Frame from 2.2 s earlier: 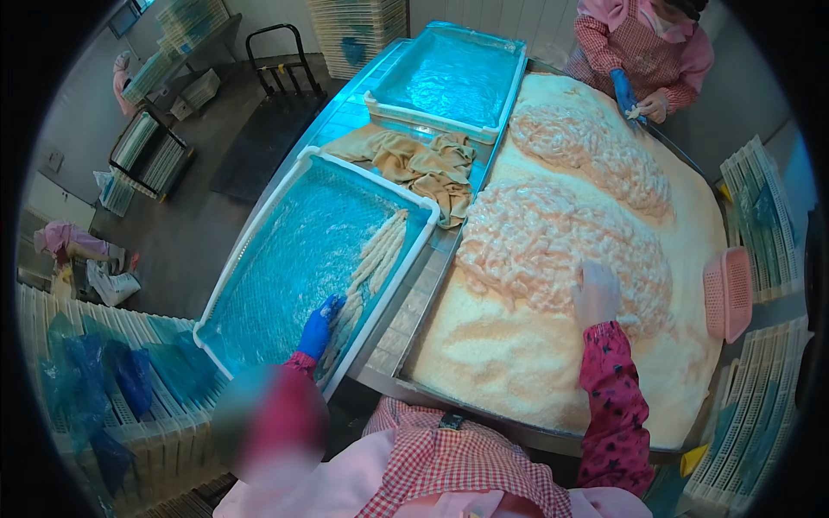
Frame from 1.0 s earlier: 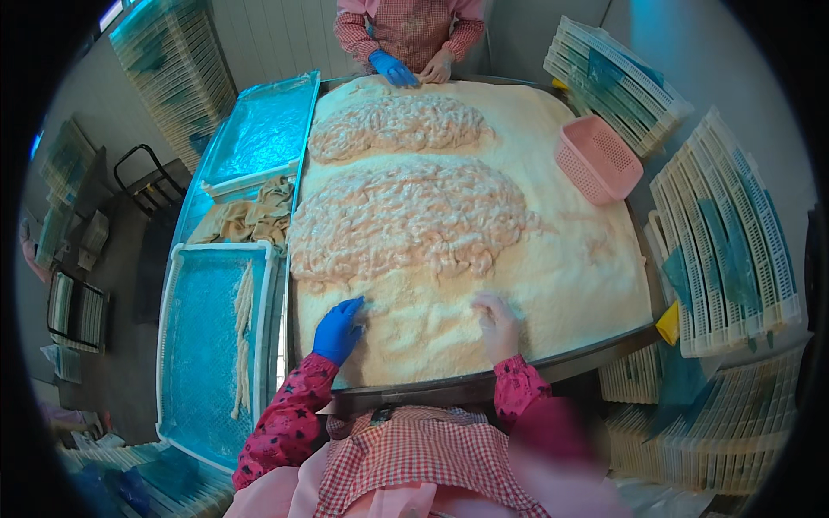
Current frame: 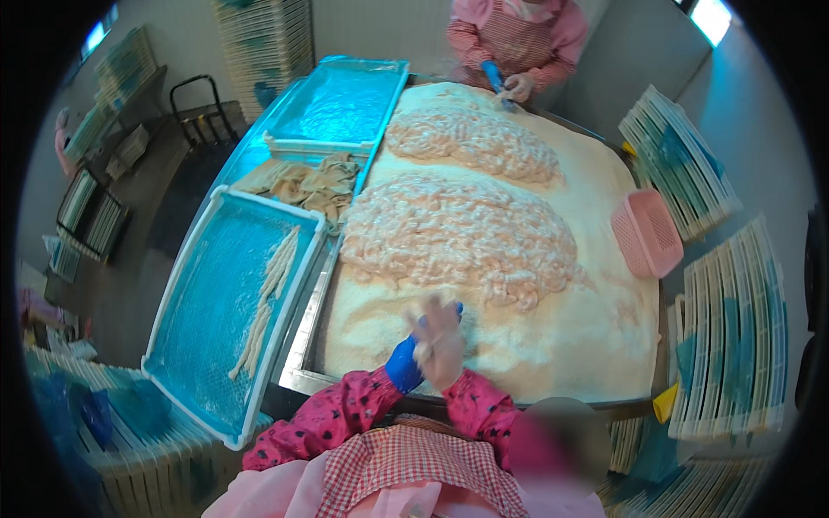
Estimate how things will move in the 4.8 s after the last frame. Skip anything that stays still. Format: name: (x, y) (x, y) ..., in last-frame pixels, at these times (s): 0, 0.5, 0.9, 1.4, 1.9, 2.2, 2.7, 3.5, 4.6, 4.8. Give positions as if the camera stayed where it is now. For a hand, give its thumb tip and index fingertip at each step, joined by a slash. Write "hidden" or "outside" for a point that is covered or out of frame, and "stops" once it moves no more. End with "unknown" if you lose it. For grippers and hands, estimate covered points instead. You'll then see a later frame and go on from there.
breaded meat strip: (425, 339) (279, 344) (235, 394) (244, 374) (244, 374) (244, 374) (244, 374) (244, 374) hidden hidden
breaded meat strip: hidden hidden (406, 294) (407, 272) (402, 303) (418, 312) (447, 328) (203, 369) (233, 404) (233, 404)
left hand: (415, 333)/(427, 308) (283, 339)/(293, 327) (228, 398)/(241, 390) (226, 398)/(232, 388) (396, 309)/(388, 291) (418, 335)/(430, 317) (432, 337)/(440, 319) (215, 374)/(218, 360) (367, 368)/(366, 327) (407, 336)/(422, 314)
right hand: (422, 333)/(425, 298) (395, 292)/(396, 272) (402, 288)/(399, 276) (408, 292)/(408, 282) (423, 349)/(425, 319) (485, 348)/(494, 322) (462, 335)/(466, 314) (426, 267)/(420, 255) (440, 351)/(443, 316) (495, 340)/(509, 320)

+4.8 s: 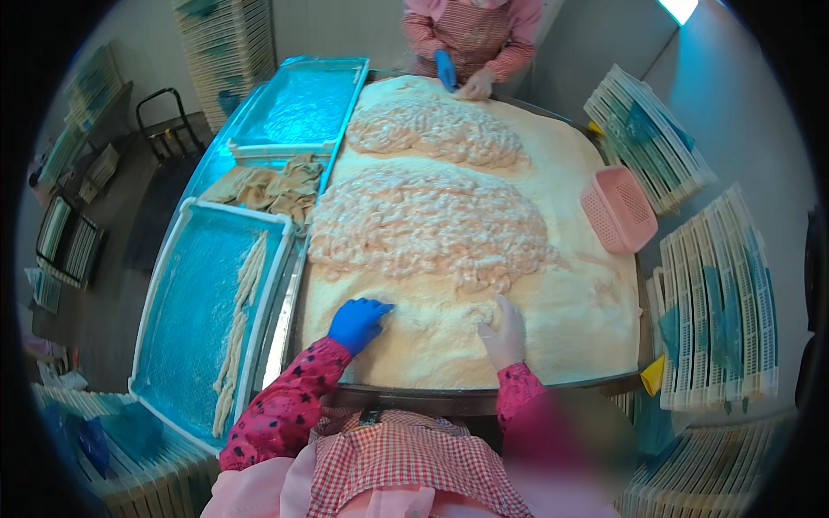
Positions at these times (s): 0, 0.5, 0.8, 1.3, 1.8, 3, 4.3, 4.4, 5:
breaded meat strip: (398, 327) (406, 340) (354, 333) (218, 406) (226, 384) hidden hidden hidden hidden
breaded meat strip: hidden hidden hidden hidden (340, 247) (391, 326) (381, 342) (370, 339) (216, 398)
left hand: (383, 330)/(397, 307) (401, 324)/(417, 316) (335, 332)/(358, 322) (206, 408)/(212, 404) (213, 393)/(215, 382) (369, 342)/(376, 326) (377, 345)/(378, 311) (364, 333)/(372, 305) (199, 392)/(209, 383)
right hand: (472, 328)/(484, 306) (410, 322)/(412, 290) (338, 328)/(327, 286) (355, 245)/(347, 240) (360, 239)/(361, 232) (414, 336)/(408, 318) (364, 350)/(368, 302) (359, 369)/(361, 313) (440, 334)/(440, 310)

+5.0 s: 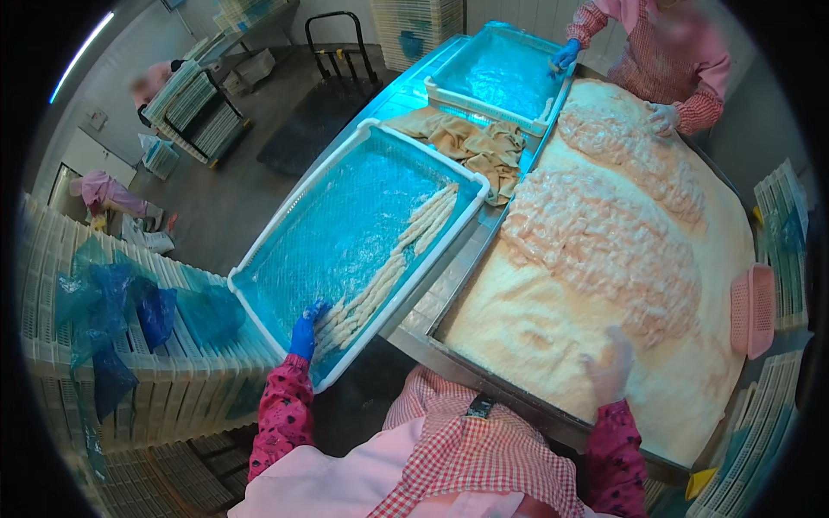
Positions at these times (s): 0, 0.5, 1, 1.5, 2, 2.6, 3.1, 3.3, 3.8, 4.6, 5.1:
breaded meat strip: hidden (538, 335) (570, 339) (539, 327) (541, 325) (549, 333) (583, 348) (580, 341) (575, 325) (508, 317) (326, 306)
left hand: (312, 306)/(324, 300) (400, 290)/(404, 270) (527, 341)/(539, 325) (533, 301)/(542, 292) (536, 298)/(548, 292) (538, 310)/(555, 302) (550, 356)/(554, 322) (566, 339)/(575, 310) (583, 328)/(573, 326) (493, 295)/(514, 292) (307, 301)/(321, 299)
right hand: (591, 359)/(605, 338) (553, 343)/(560, 313) (603, 357)/(604, 346) (588, 350)/(589, 341) (582, 359)/(589, 345) (584, 349)/(591, 334) (556, 358)/(563, 324) (569, 335)/(581, 302) (642, 364)/(655, 335) (580, 254)/(582, 238) (584, 234)/(582, 229)

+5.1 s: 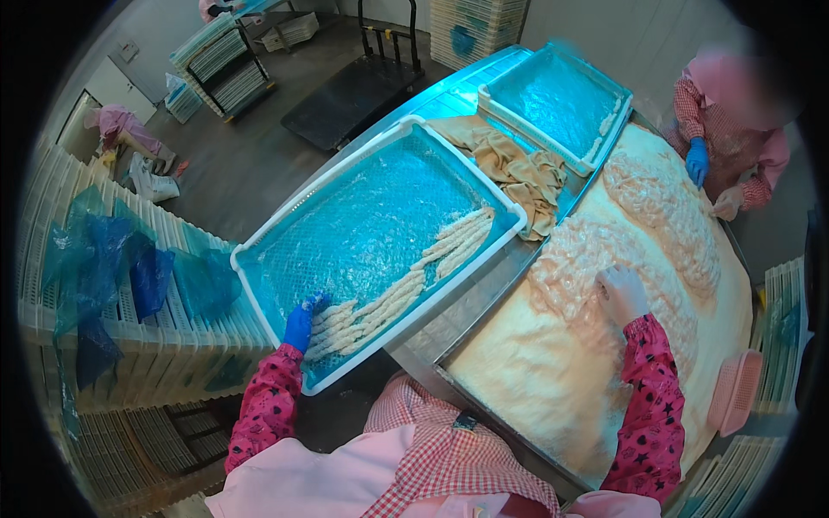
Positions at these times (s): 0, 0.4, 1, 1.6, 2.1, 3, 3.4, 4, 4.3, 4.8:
breaded meat strip: hidden hidden (629, 303) (575, 395) (569, 404) (447, 207) (476, 216) stops
breaded meat strip: hidden hidden hidden hidden hidden (636, 353) (647, 377) (581, 399) (581, 392) (582, 380)
left hand: (311, 297)/(325, 295) (304, 315)/(312, 307) (316, 315)/(316, 301) (550, 396)/(565, 374) (560, 381)/(573, 371) (440, 189)/(446, 191) (461, 210)/(467, 206) (566, 400)/(590, 393) (554, 376)/(574, 383) (570, 381)/(576, 366)
right hand: (604, 290)/(603, 285) (608, 291)/(608, 286) (623, 298)/(629, 292) (578, 404)/(588, 396) (574, 391)/(598, 367) (640, 357)/(647, 345) (644, 379)/(652, 369) (615, 391)/(625, 385) (632, 391)/(640, 387) (590, 397)/(606, 387)

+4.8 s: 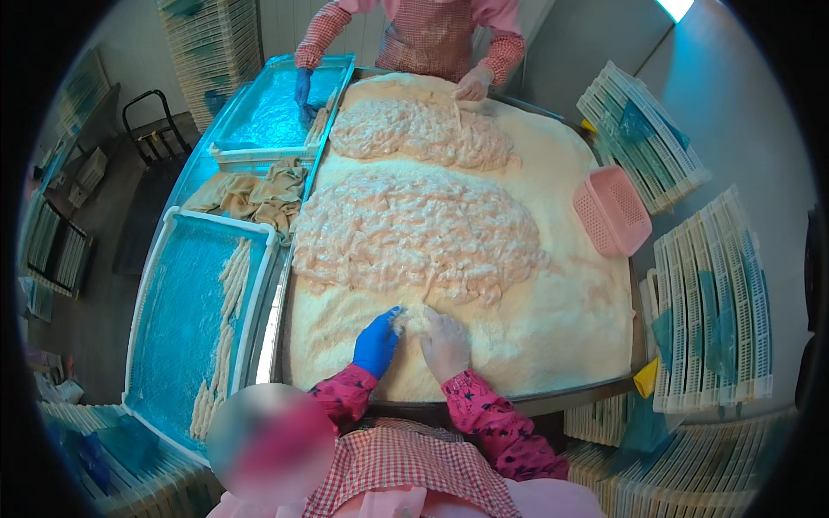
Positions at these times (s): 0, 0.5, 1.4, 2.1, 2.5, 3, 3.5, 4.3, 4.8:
breaded meat strip: (411, 320) (377, 351) (220, 275) hidden hidden hidden hidden hidden hidden
breaded meat strip: hidden hidden (380, 336) (398, 334) (369, 348) (224, 334) (221, 346) hidden hidden
breaded meat strip: hidden hidden hidden hidden hidden (490, 276) (518, 266) (414, 322) (400, 323)
left hand: (400, 328)/(398, 313) (359, 325)/(386, 319) (243, 368)/(236, 345) (397, 323)/(411, 317) (340, 326)/(365, 316) (206, 329)/(215, 319) (216, 376)/(209, 356) (412, 336)/(414, 317) (383, 337)/(389, 320)
right hand: (429, 328)/(435, 310) (362, 363)/(361, 321) (426, 341)/(416, 317) (427, 333)/(430, 307) (492, 283)/(490, 271) (492, 281)/(490, 270) (509, 269)/(510, 263) (461, 300)/(465, 288) (446, 333)/(448, 316)

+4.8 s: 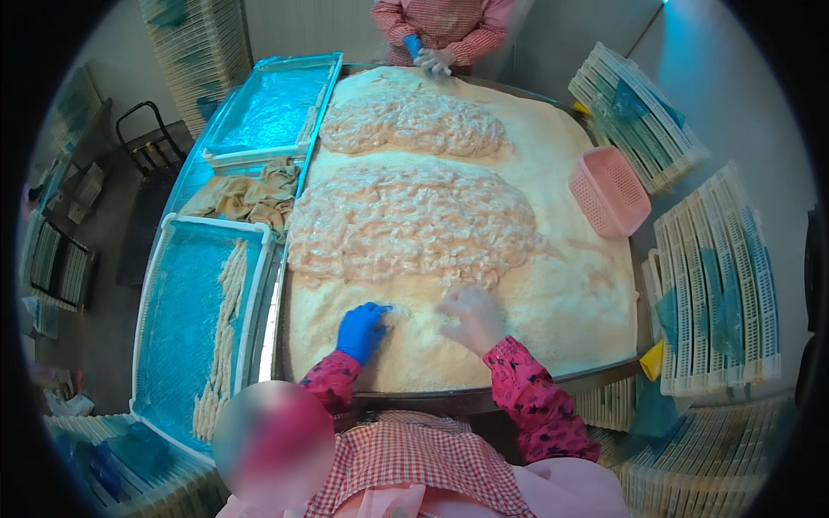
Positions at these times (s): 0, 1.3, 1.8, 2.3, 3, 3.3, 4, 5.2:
breaded meat strip: (399, 313) (403, 327) (389, 322) (387, 324) (366, 307) (392, 331) (361, 338) (208, 408)
breaded meat strip: hidden hidden hidden hidden (454, 306) (478, 280) (445, 301) (472, 283)
left hand: (383, 327)/(388, 311) (373, 332)/(377, 289) (369, 302)/(399, 308) (382, 329)/(385, 317) (379, 319)/(374, 300) (387, 336)/(391, 319) (331, 322)/(367, 319) (187, 397)/(193, 387)
right hand: (445, 321)/(446, 303) (386, 352)/(383, 311) (426, 330)/(432, 294) (445, 290)/(444, 279) (465, 311)/(474, 304) (465, 301)/(472, 295) (430, 319)/(441, 290) (475, 277)/(480, 262)

